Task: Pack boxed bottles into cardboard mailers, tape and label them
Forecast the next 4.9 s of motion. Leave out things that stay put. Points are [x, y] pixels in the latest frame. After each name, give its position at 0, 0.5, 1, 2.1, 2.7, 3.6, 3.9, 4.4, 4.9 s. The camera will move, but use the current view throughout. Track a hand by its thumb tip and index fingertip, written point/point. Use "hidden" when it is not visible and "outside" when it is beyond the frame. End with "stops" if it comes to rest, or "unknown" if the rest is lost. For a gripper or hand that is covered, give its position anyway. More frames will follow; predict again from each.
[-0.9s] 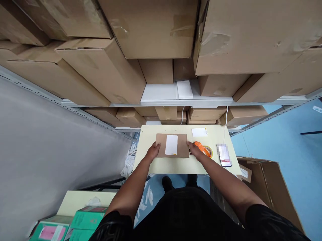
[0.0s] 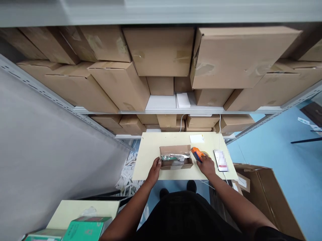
orange and blue tape dispenser: [198, 155] [194, 133] [161, 99] [164, 100] stops
left hand: [160, 161]/[161, 157] [151, 182]/[152, 181] [148, 191]/[151, 187] [166, 155]/[168, 156] [193, 141]/[193, 139] [192, 140]/[192, 140] [191, 140]/[191, 140] [194, 139]/[194, 138] [196, 128]/[192, 133]
right hand: [198, 161]/[199, 157] [197, 141]/[197, 140] [165, 102]/[166, 101] [199, 176]/[198, 180] [210, 162]/[208, 165] [209, 155]/[207, 158] [204, 145]/[202, 143] [200, 141]/[197, 136] [195, 141]/[191, 140]

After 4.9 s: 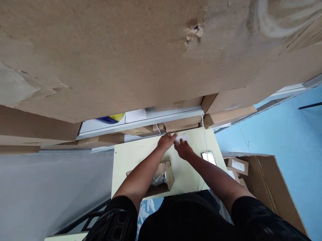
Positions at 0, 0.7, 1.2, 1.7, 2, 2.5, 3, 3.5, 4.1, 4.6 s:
white shipping label: [180, 139] [169, 146] [155, 153] [150, 162] [154, 170] [146, 203] [151, 211] outside outside outside
left hand: [176, 134]/[173, 139] [167, 146]/[166, 145] [149, 153]/[149, 150] [131, 181]/[133, 170] [101, 224]/[114, 205] outside outside outside outside outside
right hand: [178, 149]/[175, 146] [177, 148]/[172, 140] [178, 149]/[172, 140] [158, 175]/[155, 160] [138, 194]/[141, 187] outside/[130, 216] outside/[135, 230] outside outside outside

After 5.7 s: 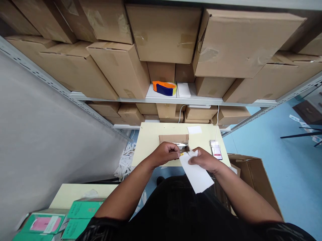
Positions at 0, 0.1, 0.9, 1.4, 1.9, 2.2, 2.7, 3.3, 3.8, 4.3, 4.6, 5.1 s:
white shipping label: [196, 172] [196, 172] [195, 171] [181, 152] [179, 143] [179, 141] [176, 142] [166, 145] [158, 139] [169, 138] stops
label backing paper: hidden hidden hidden hidden hidden hidden hidden [155, 149] [142, 147] hidden hidden hidden
left hand: [180, 155]/[178, 158] [179, 155]/[178, 158] [178, 155]/[178, 157] [179, 149]/[177, 151] [179, 144]/[178, 147] [178, 141]/[178, 145] [177, 142]/[176, 145] [148, 151]/[149, 152] [131, 154]/[132, 156] [104, 158]/[103, 162] [124, 149]/[126, 149] [165, 143]/[166, 141]
right hand: [189, 163]/[190, 162] [189, 164]/[190, 163] [188, 163]/[190, 162] [183, 149]/[186, 142] [181, 150]/[177, 146] [182, 148]/[177, 143] [178, 144]/[178, 144] [178, 136]/[177, 140] [170, 133]/[171, 135] [173, 132]/[174, 134] [175, 134]/[175, 137] [169, 155]/[168, 150]

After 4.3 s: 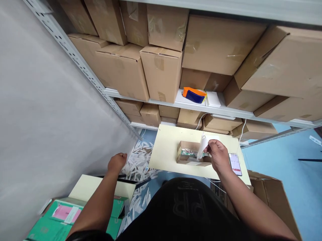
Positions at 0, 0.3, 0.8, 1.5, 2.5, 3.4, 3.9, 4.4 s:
brown cardboard mailer: [193, 153] [193, 153] [193, 153] [193, 153] [193, 152] [191, 148] [244, 142] outside
white shipping label: [202, 147] [203, 146] [204, 148] [201, 155] [195, 150] [194, 143] [250, 138] outside
left hand: [126, 155]/[125, 158] [151, 149]/[152, 150] [200, 152]/[198, 149] [199, 154]/[198, 152] [188, 144]/[184, 143] [181, 144]/[181, 141] [230, 134]/[227, 127] outside
right hand: [208, 141]/[208, 143] [211, 144]/[209, 147] [204, 165]/[204, 159] [210, 155]/[212, 160] [204, 146]/[207, 146] [211, 150]/[204, 150] [279, 159]/[263, 154] outside

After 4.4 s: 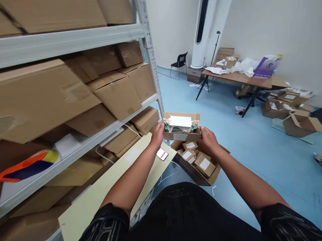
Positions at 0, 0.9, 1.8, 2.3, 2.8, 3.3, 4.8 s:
left hand: [162, 123]/[163, 120] [133, 146]/[139, 149] outside outside unknown
right hand: [201, 128]/[197, 130] [178, 146]/[179, 150] [139, 187]/[143, 188] outside outside outside [122, 195]/[116, 197]

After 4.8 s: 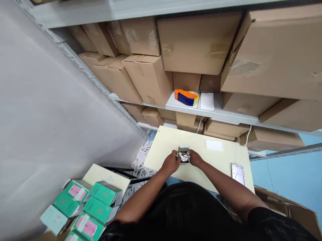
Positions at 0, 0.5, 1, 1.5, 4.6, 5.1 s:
green bottle box: [184, 155] [179, 152] [176, 153] [179, 151] hidden hidden
mint green bottle: [184, 158] [178, 155] [178, 155] [185, 152] hidden hidden
left hand: [180, 157]/[178, 155] [173, 157]/[176, 151] [173, 164]/[180, 150] [176, 163]/[181, 148] unknown
right hand: [189, 158]/[185, 153] [182, 155]/[182, 152] [176, 161]/[180, 155] [188, 151]/[194, 145] unknown

